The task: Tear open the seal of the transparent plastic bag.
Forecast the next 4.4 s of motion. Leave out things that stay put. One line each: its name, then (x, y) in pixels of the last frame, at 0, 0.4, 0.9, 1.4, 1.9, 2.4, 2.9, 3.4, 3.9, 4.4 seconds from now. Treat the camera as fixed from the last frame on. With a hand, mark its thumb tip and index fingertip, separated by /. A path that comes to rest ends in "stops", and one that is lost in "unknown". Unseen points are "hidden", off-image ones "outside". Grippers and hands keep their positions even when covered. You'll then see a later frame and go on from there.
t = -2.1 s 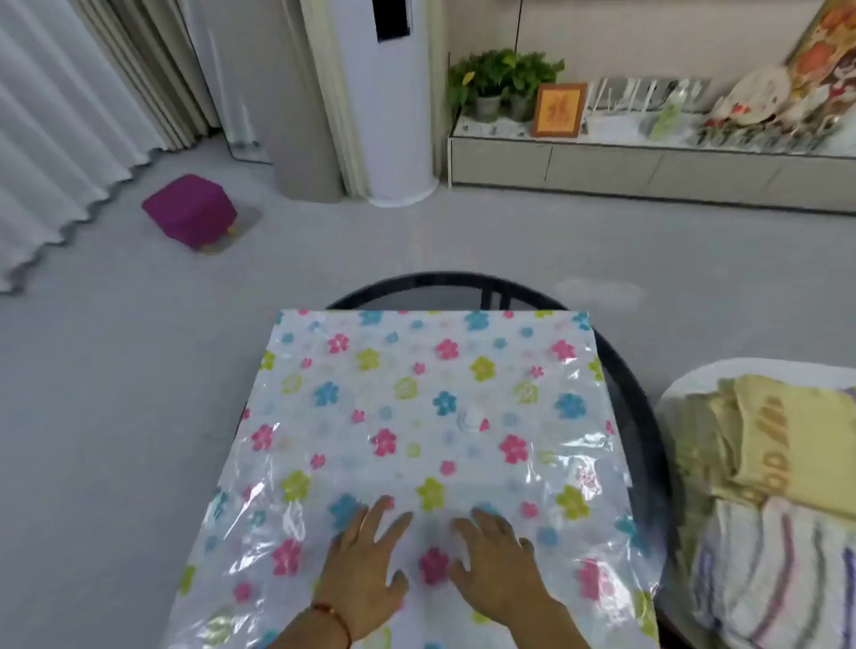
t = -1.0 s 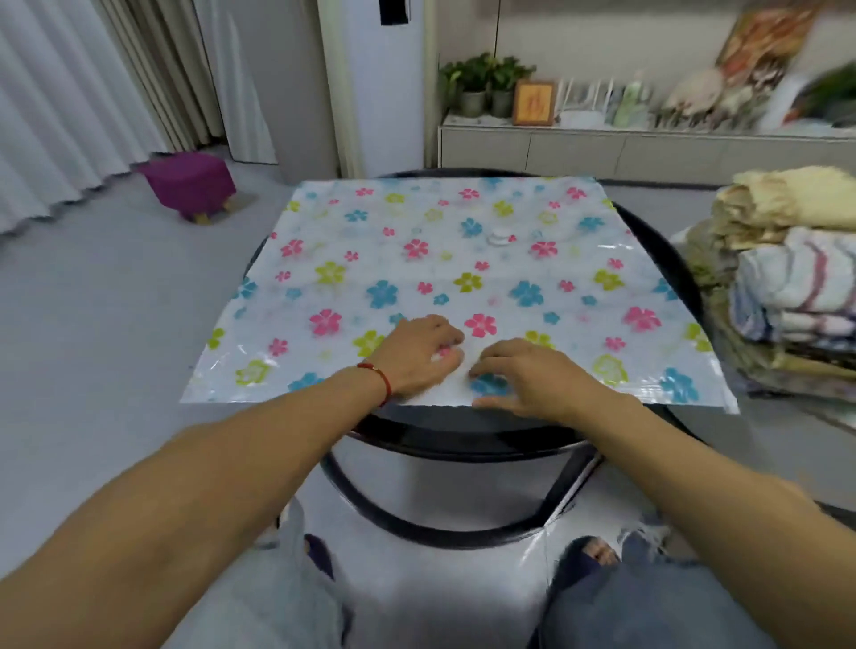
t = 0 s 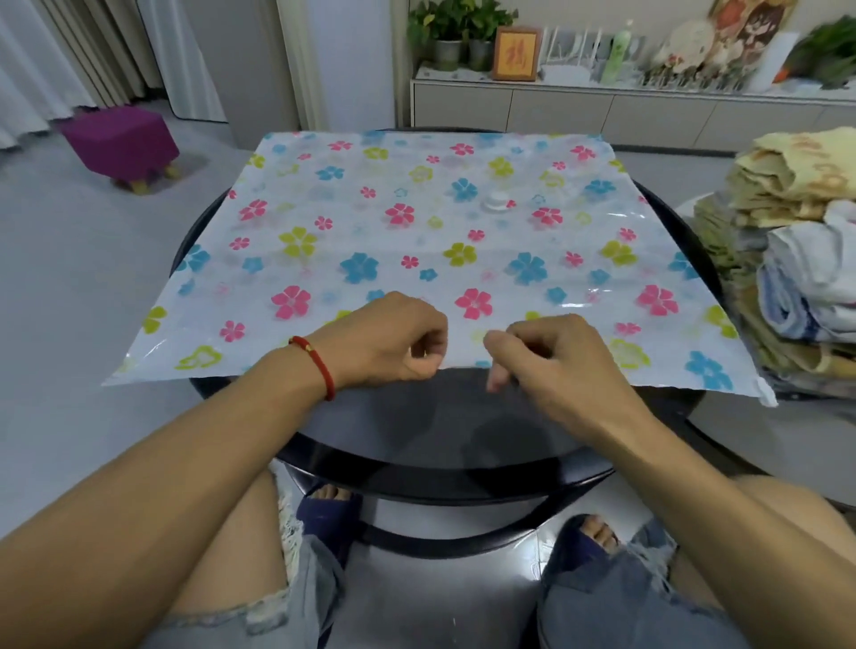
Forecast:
flower-print plastic bag: (435, 241) (433, 236) (428, 237) (432, 233) (423, 230) (423, 229) (393, 208) (368, 222) (463, 230) (447, 238)
left hand: (430, 356)/(432, 357) (454, 333)/(452, 335) (459, 329)/(456, 336) (434, 284)/(436, 283) (455, 296)/(493, 286) (470, 294)/(502, 285) (484, 223)/(516, 221) (472, 182)/(493, 181) (472, 148)/(477, 160) (417, 319)/(386, 330)
right hand: (484, 346)/(491, 384) (458, 346)/(442, 353) (470, 350)/(487, 378) (458, 374)/(461, 364) (511, 371)/(496, 363) (562, 362)/(538, 349) (572, 424)/(552, 412) (631, 388)/(611, 387) (639, 391)/(648, 327) (477, 359)/(449, 362)

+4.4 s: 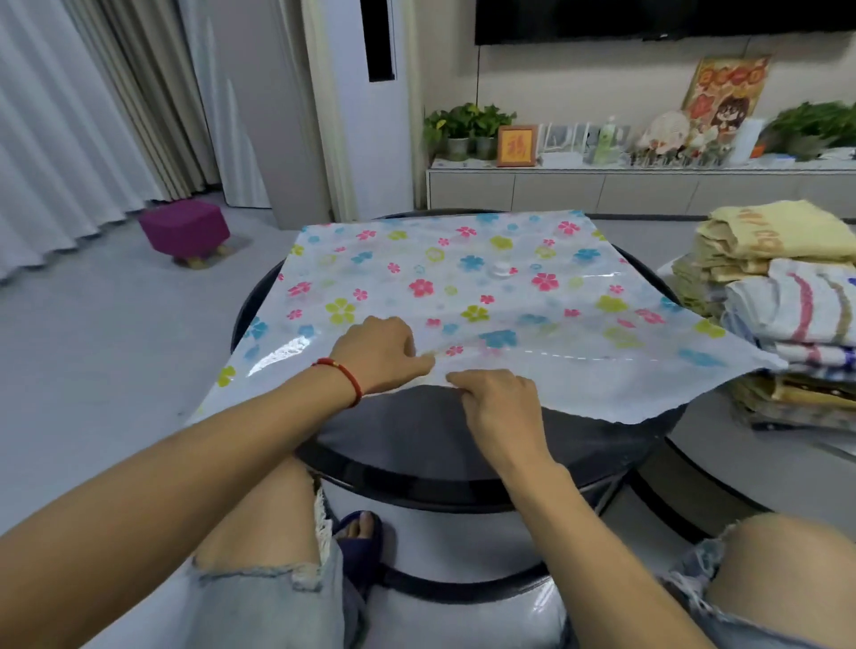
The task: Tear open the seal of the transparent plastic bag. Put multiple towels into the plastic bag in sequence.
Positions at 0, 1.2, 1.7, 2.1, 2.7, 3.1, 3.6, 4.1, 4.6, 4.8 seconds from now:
flower-print plastic bag: (455, 297) (473, 302) (483, 307) (476, 308) (458, 302) (428, 290) (470, 326) (469, 308) (450, 311) (450, 326)
left hand: (429, 358)/(405, 367) (364, 342)/(352, 331) (333, 293)/(332, 317) (300, 297)/(312, 311) (333, 331)/(365, 292) (486, 308)/(536, 293) (466, 285)/(499, 299) (426, 251)/(492, 182) (427, 255)/(482, 179) (452, 276)/(496, 197)
right hand: (478, 391)/(456, 394) (372, 367)/(368, 380) (337, 387)/(334, 359) (335, 443)/(338, 450) (484, 354)/(491, 334) (496, 415)/(494, 380) (544, 405)/(533, 381) (508, 402)/(511, 365) (538, 383)/(525, 359) (603, 349)/(591, 328)

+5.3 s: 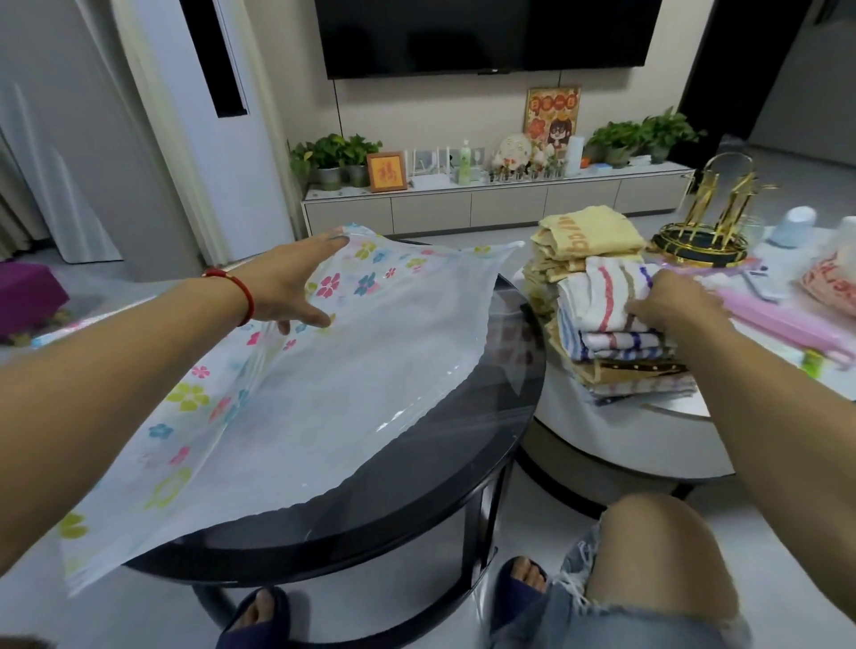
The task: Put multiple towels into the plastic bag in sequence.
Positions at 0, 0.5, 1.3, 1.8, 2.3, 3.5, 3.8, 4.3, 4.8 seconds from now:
flower-print plastic bag: (301, 375) (301, 368) (272, 371) (269, 357) (277, 359) (280, 363) (260, 373) (244, 387) (239, 377)
white towel with red and blue stripes: (615, 294) (583, 285) (372, 300) (359, 278) stops
blue-striped towel: (618, 345) (618, 345) (618, 345) (618, 345) (618, 345) (410, 344) (309, 329) (308, 338) (295, 327)
left hand: (328, 325)/(350, 238) (330, 315)/(350, 234) (306, 297)/(339, 215) (307, 300)/(334, 214) (320, 305)/(336, 214) (313, 288)/(320, 195) (299, 282)/(307, 188) (300, 281)/(306, 188) (300, 292)/(321, 200)
right hand: (631, 304)/(662, 295) (561, 257)/(563, 251) (364, 314)/(384, 297) (344, 311)/(358, 298) (421, 334)/(413, 315) (415, 302)/(406, 287) (317, 333)/(319, 318) (295, 348)/(328, 318) (286, 349)/(275, 321)

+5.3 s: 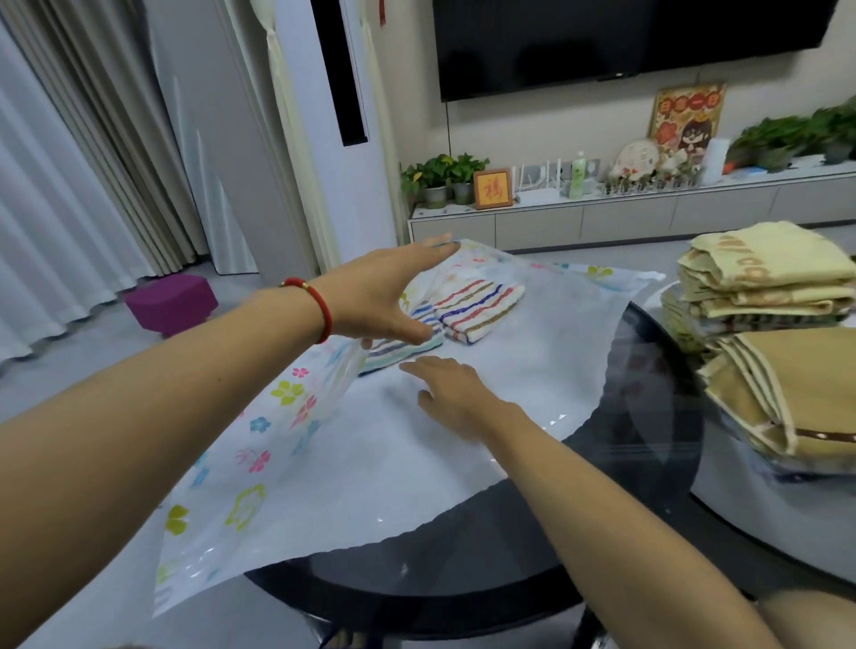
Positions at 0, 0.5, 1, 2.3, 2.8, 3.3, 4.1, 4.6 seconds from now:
flower-print plastic bag: (381, 395) (400, 403) (407, 408) (415, 380) (402, 381) (395, 385) (398, 412) (411, 408)
tan towel with brown trim: (789, 391) (807, 390) (820, 395) (282, 434) (267, 401) (261, 385) hidden hidden
white towel with pastel stripes: outside outside outside outside outside outside outside (815, 401)
left hand: (437, 330)/(458, 237) (477, 339)/(480, 256) (479, 341)/(486, 265) (391, 324)/(398, 237) (391, 309)/(392, 225) (385, 321)/(385, 237) (488, 354)/(502, 282) (518, 346)/(533, 270)
right hand: (425, 390)/(404, 363) (822, 370)/(815, 362) (834, 400)/(847, 360) (293, 457)/(305, 405) (297, 404)/(310, 378) (313, 427)/(290, 403) (732, 400)/(722, 396) (827, 409)/outside

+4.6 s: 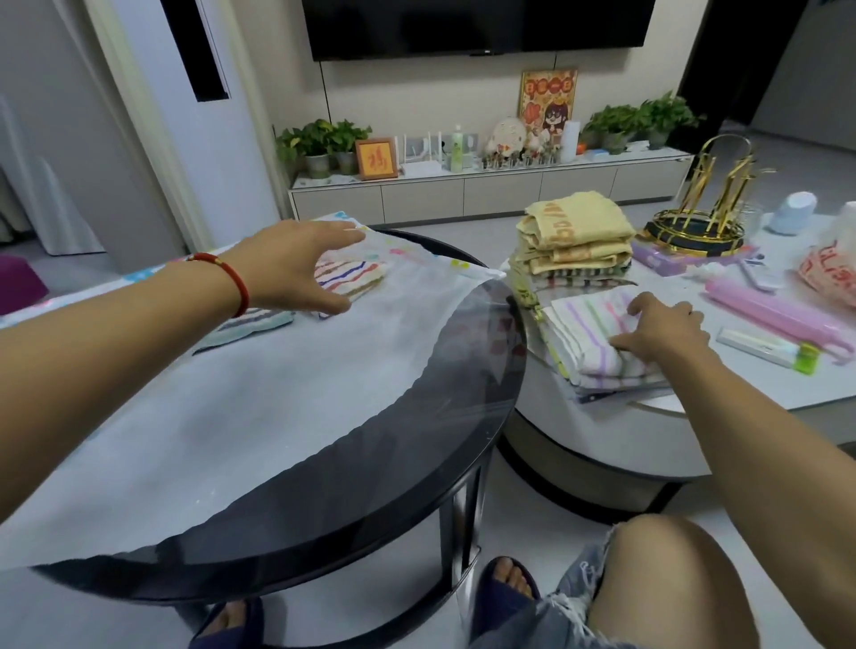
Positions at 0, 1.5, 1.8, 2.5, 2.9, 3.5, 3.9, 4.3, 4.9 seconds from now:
flower-print plastic bag: (241, 375) hidden (198, 346) (248, 361) (234, 364) (194, 370) (167, 363) (173, 343) (191, 355)
white towel with pastel stripes: (602, 335) (317, 260) (332, 265) stops
green and yellow checked towel: hidden (536, 323) (536, 323) (590, 333) (587, 343) (324, 324) (254, 388) (199, 277) (225, 306)
right hand: (611, 340)/(635, 317) (338, 276)/(340, 257) (336, 269)/(342, 252) (616, 334)/(623, 337) (602, 342)/(596, 329) (350, 291)/(332, 260) (276, 378)/(278, 360) (198, 270)/(201, 240) (302, 332)/(285, 331)

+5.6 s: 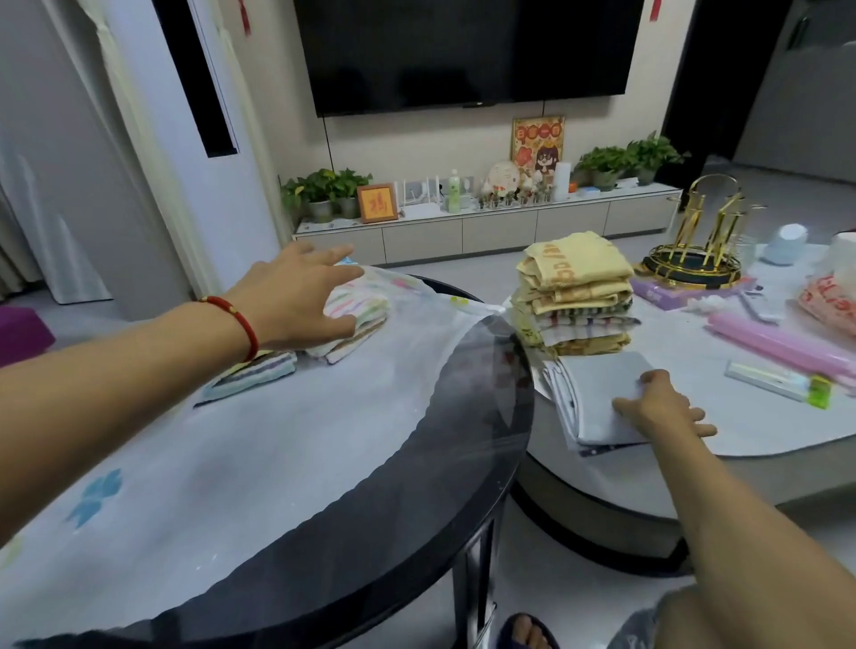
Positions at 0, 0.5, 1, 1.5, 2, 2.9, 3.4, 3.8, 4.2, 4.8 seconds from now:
flower-print plastic bag: (254, 415) (201, 439) (200, 428) (205, 429) (230, 433) (266, 401) (214, 428) (221, 405) (250, 409) (259, 416)
light gray towel: (605, 397) (584, 431) (307, 367) (373, 345) (378, 351) stops
yellow towel with orange lettering: (575, 260) (575, 260) (575, 260) (575, 260) (575, 260) (559, 259) (330, 398) (261, 408) (262, 435) (262, 435)
left hand: (354, 319)/(363, 266) (292, 329)/(302, 281) (237, 284)/(247, 225) (253, 296)/(271, 239) (340, 321)/(356, 275) (350, 289)/(366, 265) (267, 274)/(282, 234) (238, 261)/(264, 219) (282, 292)/(299, 257) (404, 326)/(403, 305)
right hand: (617, 404)/(637, 390) (582, 385)/(582, 360) (342, 347)/(348, 324) (373, 389)/(380, 364) (517, 301)/(515, 307) (572, 245)/(562, 223) (341, 358)/(315, 337) (251, 463)/(270, 433) (314, 435)/(297, 428) (586, 274)/(587, 265)

